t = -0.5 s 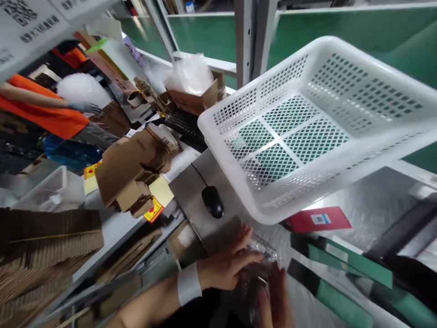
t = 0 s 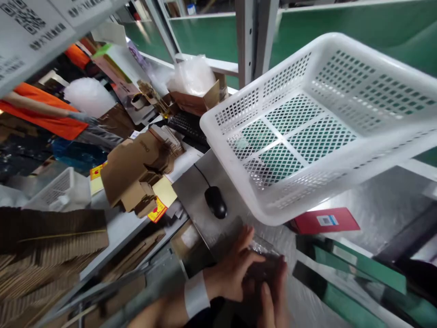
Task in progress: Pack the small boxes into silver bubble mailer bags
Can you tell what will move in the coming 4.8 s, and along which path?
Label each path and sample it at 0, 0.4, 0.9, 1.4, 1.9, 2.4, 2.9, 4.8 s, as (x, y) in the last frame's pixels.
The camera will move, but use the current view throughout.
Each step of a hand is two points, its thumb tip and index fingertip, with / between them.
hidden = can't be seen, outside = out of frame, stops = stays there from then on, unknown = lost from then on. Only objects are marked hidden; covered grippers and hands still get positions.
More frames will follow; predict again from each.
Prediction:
clear bubble wrap sheet: (263, 278) (265, 274) (251, 281) (246, 285) (247, 286) (248, 285) (253, 279) (261, 270)
bunch of small silver boxes: (264, 266) (267, 264) (255, 254) (258, 254) (256, 256) (257, 263) (257, 270) (256, 250)
left hand: (248, 283)/(263, 261) (252, 267)/(260, 258) (255, 266)/(258, 264) (249, 277)/(253, 255) (249, 283)/(254, 251) (242, 284)/(246, 274) (236, 289)/(242, 289) unknown

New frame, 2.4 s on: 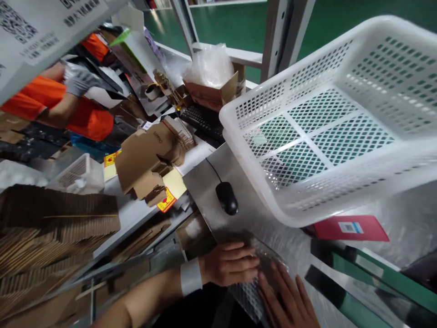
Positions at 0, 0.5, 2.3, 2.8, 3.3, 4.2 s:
clear bubble wrap sheet: (258, 284) (263, 280) (273, 271) (272, 272) (257, 271) (264, 271)
bunch of small silver boxes: (268, 263) (268, 270) (268, 251) (267, 256) (257, 246) (266, 246)
left hand: (252, 282)/(256, 273) (244, 286)/(250, 287) unknown
right hand: (273, 301)/(260, 276) (269, 291)/(266, 270) (271, 256)/(271, 227) (274, 262)/(263, 237) (265, 265)/(264, 239) (265, 256)/(279, 228)

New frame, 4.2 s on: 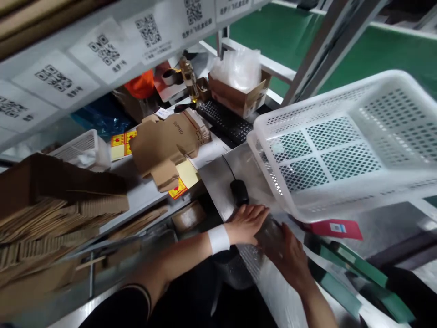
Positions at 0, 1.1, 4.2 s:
clear bubble wrap sheet: (268, 255) (266, 263) (281, 266)
bunch of small silver boxes: (271, 237) (269, 236) (286, 257)
left hand: (262, 246)/(270, 209) (258, 245)/(260, 242) (277, 258)/(293, 244)
right hand: (268, 244)/(283, 224) (279, 232)/(281, 230) (294, 275)/(310, 262)

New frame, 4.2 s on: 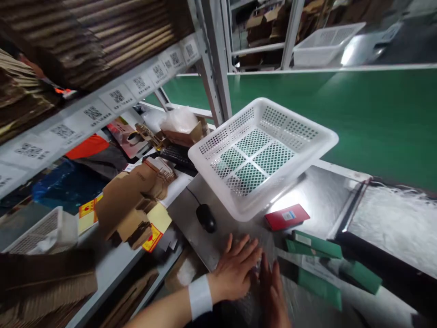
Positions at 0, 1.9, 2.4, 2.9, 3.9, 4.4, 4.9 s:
clear bubble wrap sheet: (258, 282) (244, 277) (232, 291) (232, 288) (230, 296) (245, 271) (254, 272)
bunch of small silver boxes: (259, 269) (250, 265) (237, 269) (240, 254) (241, 261) (250, 267) (257, 261)
left hand: (253, 274)/(260, 249) (242, 321)/(241, 294) (217, 324)/(217, 318) (218, 327)/outside outside/(214, 326) (238, 260)/(241, 235) (248, 269)/(242, 237)
right hand: (272, 287)/(281, 263) (255, 273)/(253, 254) (229, 287)/(246, 247) (240, 270)/(251, 235) (238, 272)/(246, 246) unknown

